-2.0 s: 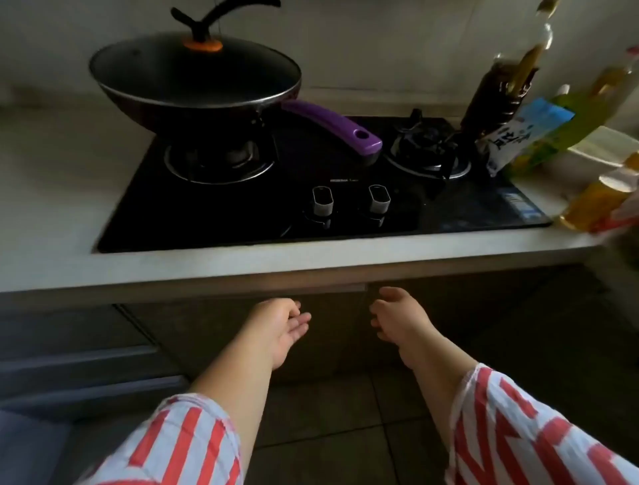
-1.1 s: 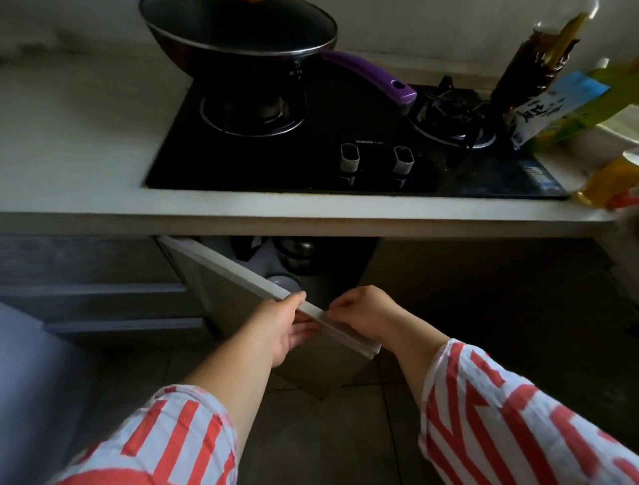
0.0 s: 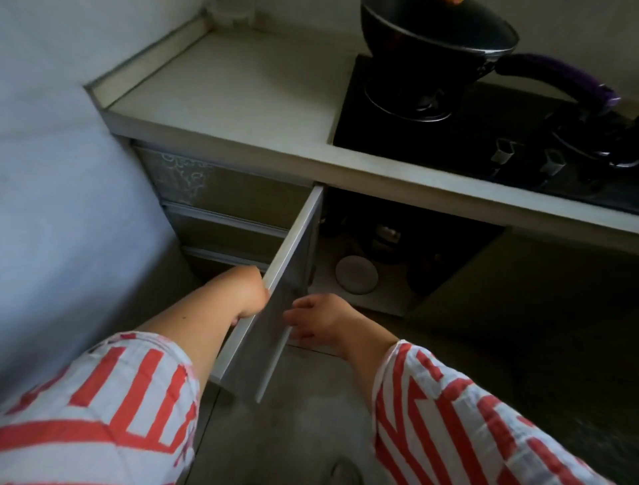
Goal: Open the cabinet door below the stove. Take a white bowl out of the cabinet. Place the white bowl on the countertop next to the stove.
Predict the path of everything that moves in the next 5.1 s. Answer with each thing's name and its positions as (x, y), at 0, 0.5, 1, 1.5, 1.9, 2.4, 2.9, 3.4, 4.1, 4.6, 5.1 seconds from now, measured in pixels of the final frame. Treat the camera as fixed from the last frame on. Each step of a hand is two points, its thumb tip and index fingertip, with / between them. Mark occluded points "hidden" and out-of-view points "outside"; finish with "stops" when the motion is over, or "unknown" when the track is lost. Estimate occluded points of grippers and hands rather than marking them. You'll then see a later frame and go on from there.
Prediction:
cabinet door with silver edge: (275, 305) (258, 271) stops
white bowl with dark rim: (356, 274) (356, 274) (356, 274) (356, 274) (356, 274) (356, 275) (366, 274) (383, 268) (336, 181) (277, 89) (280, 83)
left hand: (265, 288)/(255, 293) (356, 250)/(352, 244) (369, 270)/(371, 270) (347, 278)/(347, 281) (336, 277)/(338, 279) (330, 279)/(332, 280) (345, 274)/(332, 268) (348, 265)/(344, 258) (284, 185)/(287, 175) (227, 92)/(238, 78) (242, 91)/(248, 79)
right hand: (281, 316)/(287, 307) (389, 282)/(389, 284) (403, 286)/(402, 284) (378, 297)/(376, 299) (362, 296)/(367, 291) (364, 293)/(366, 292) (387, 292)/(388, 297) (428, 284)/(422, 285) (394, 193)/(382, 198) (329, 108)/(317, 113) (323, 102)/(311, 98)

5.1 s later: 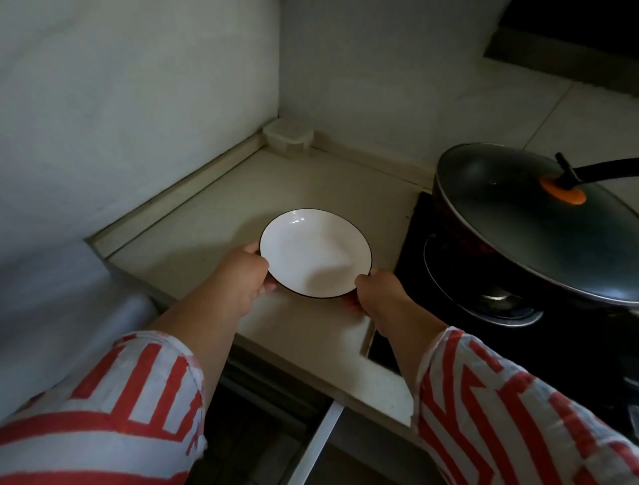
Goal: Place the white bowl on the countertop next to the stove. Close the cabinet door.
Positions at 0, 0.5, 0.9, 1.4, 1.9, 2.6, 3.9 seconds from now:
cabinet door with silver edge: (318, 445) (318, 445) (318, 445) (318, 445) outside outside (409, 461)
left hand: (263, 265)/(277, 242) (267, 263)/(279, 244) (251, 279)/(255, 263) (249, 444)/(261, 423) outside outside outside/(482, 479)
right hand: (365, 286)/(350, 285) (359, 280)/(346, 276) (376, 306)/(376, 299) (407, 455)/(397, 475) outside outside outside

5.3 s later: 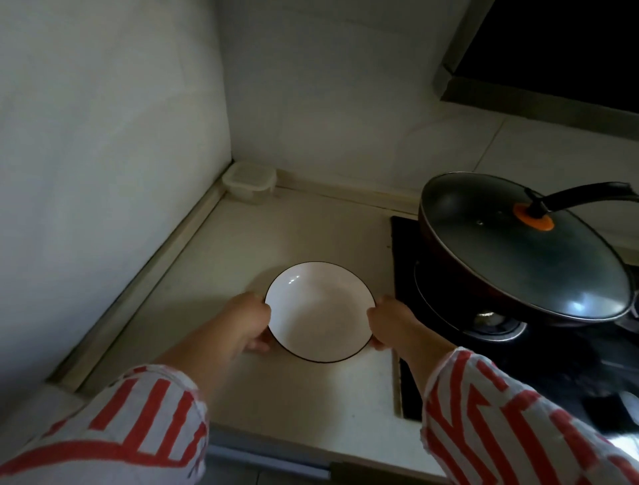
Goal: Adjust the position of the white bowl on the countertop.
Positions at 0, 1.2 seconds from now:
white bowl with dark rim: (321, 311) (293, 277)
left hand: (264, 312)/(275, 313) (242, 274)/(257, 270)
right hand: (365, 316)/(376, 322) (340, 283)/(339, 286)

